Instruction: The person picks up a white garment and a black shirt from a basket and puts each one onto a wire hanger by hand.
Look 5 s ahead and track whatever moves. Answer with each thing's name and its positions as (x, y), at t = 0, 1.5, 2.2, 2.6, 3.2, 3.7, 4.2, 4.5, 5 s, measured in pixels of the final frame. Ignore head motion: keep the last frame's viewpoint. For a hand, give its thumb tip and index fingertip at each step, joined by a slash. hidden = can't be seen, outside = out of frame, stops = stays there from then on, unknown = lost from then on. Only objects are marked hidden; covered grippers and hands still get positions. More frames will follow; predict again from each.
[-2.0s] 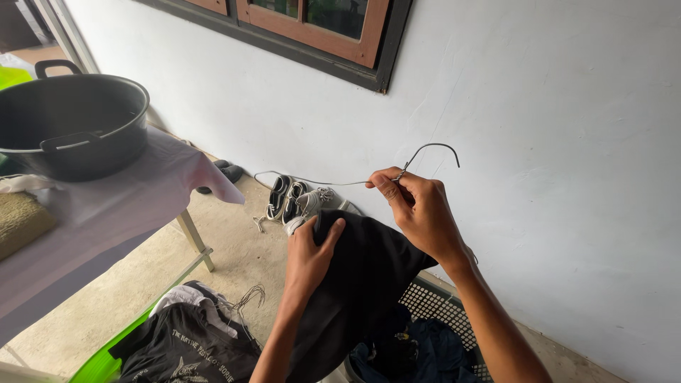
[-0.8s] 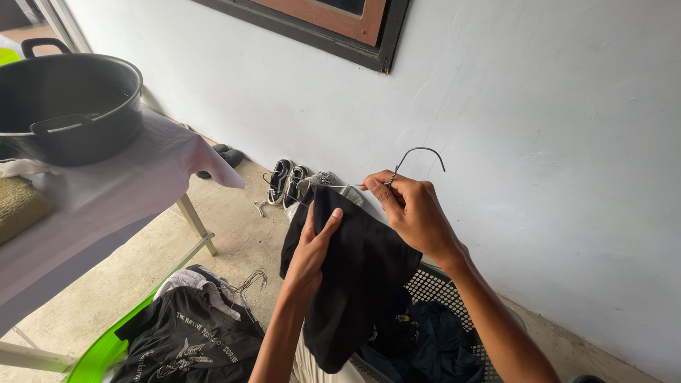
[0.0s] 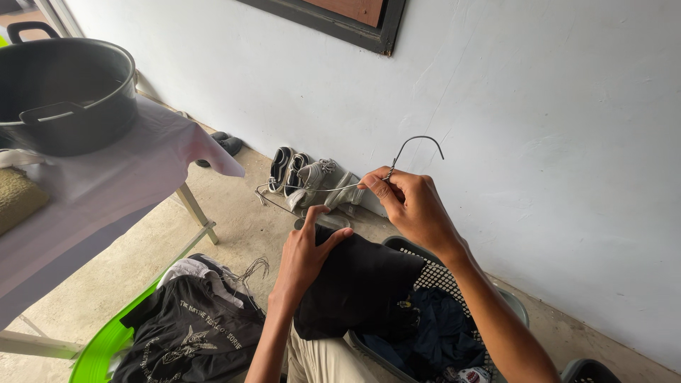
plain black garment: (356, 282) (367, 273) (361, 275) (361, 274) (361, 272) (364, 268) (365, 269) (365, 269) (364, 263)
gray wire hanger: (364, 200) (354, 192) (353, 192) (353, 193) (351, 195) (349, 192) (349, 193) (350, 193) (351, 187)
left hand: (350, 233)/(326, 212) (383, 235)/(350, 231) (384, 237)/(352, 232) (385, 238)/(354, 232) (384, 238)/(354, 229) (387, 234)/(354, 229) (387, 235)/(353, 231) (386, 235)/(353, 231) (367, 245)/(337, 224)
right hand: (368, 181)/(364, 191) (352, 159)/(353, 170) (353, 160)/(352, 170) (351, 160)/(350, 171) (349, 163)/(350, 173) (347, 159)/(350, 169) stops

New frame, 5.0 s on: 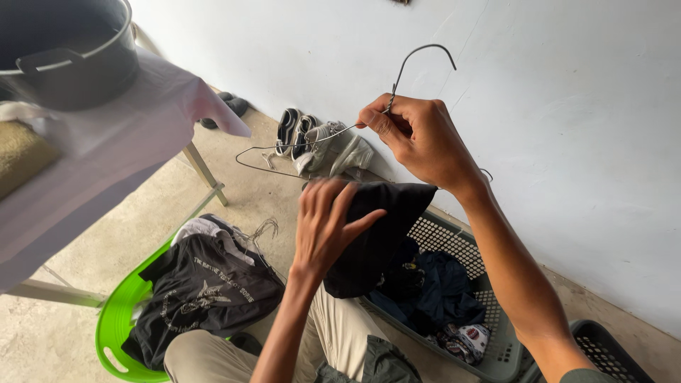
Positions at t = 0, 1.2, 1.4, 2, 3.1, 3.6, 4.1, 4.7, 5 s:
plain black garment: (375, 232) (339, 240) (305, 253) (193, 303) (188, 313) (192, 311) (184, 297) stops
gray wire hanger: (364, 151) (328, 142) (309, 150) (226, 238) (241, 258) (246, 265) (249, 251) stops
left hand: (376, 214)/(345, 190) (308, 260)/(304, 257) (276, 274)/(273, 272) (159, 322)/(148, 323) (171, 304)/(148, 313) (178, 303)/(151, 304) (260, 244)/(246, 231) (323, 268)/(318, 264) (325, 277)/(323, 270)
right hand: (364, 116)/(363, 127) (315, 88)/(322, 105) (300, 102)/(304, 120) (239, 208)/(238, 216) (244, 234)/(243, 242) (248, 235)/(252, 245) (265, 236)/(274, 241) (334, 258)/(335, 262) (337, 271)/(338, 272)

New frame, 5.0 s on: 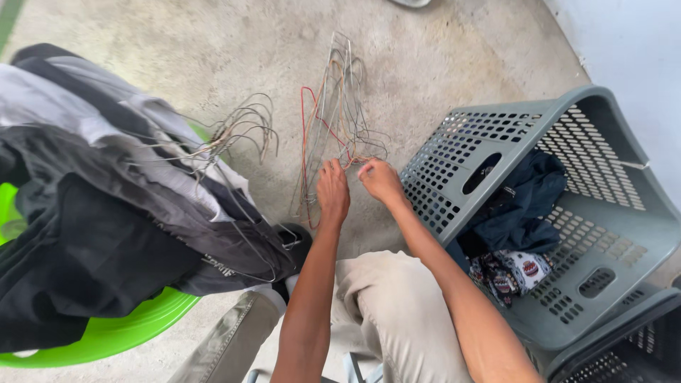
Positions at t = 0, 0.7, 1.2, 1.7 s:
silver wire hanger: hidden (348, 129) (387, 159) (421, 105)
left hand: (339, 180)/(336, 169) (357, 173)/(354, 164) (373, 203)/(337, 168) (409, 168)/(386, 153)
right hand: (360, 174)/(362, 174) (356, 140)/(352, 138) (429, 131)/(406, 123) (465, 227)/(455, 171)

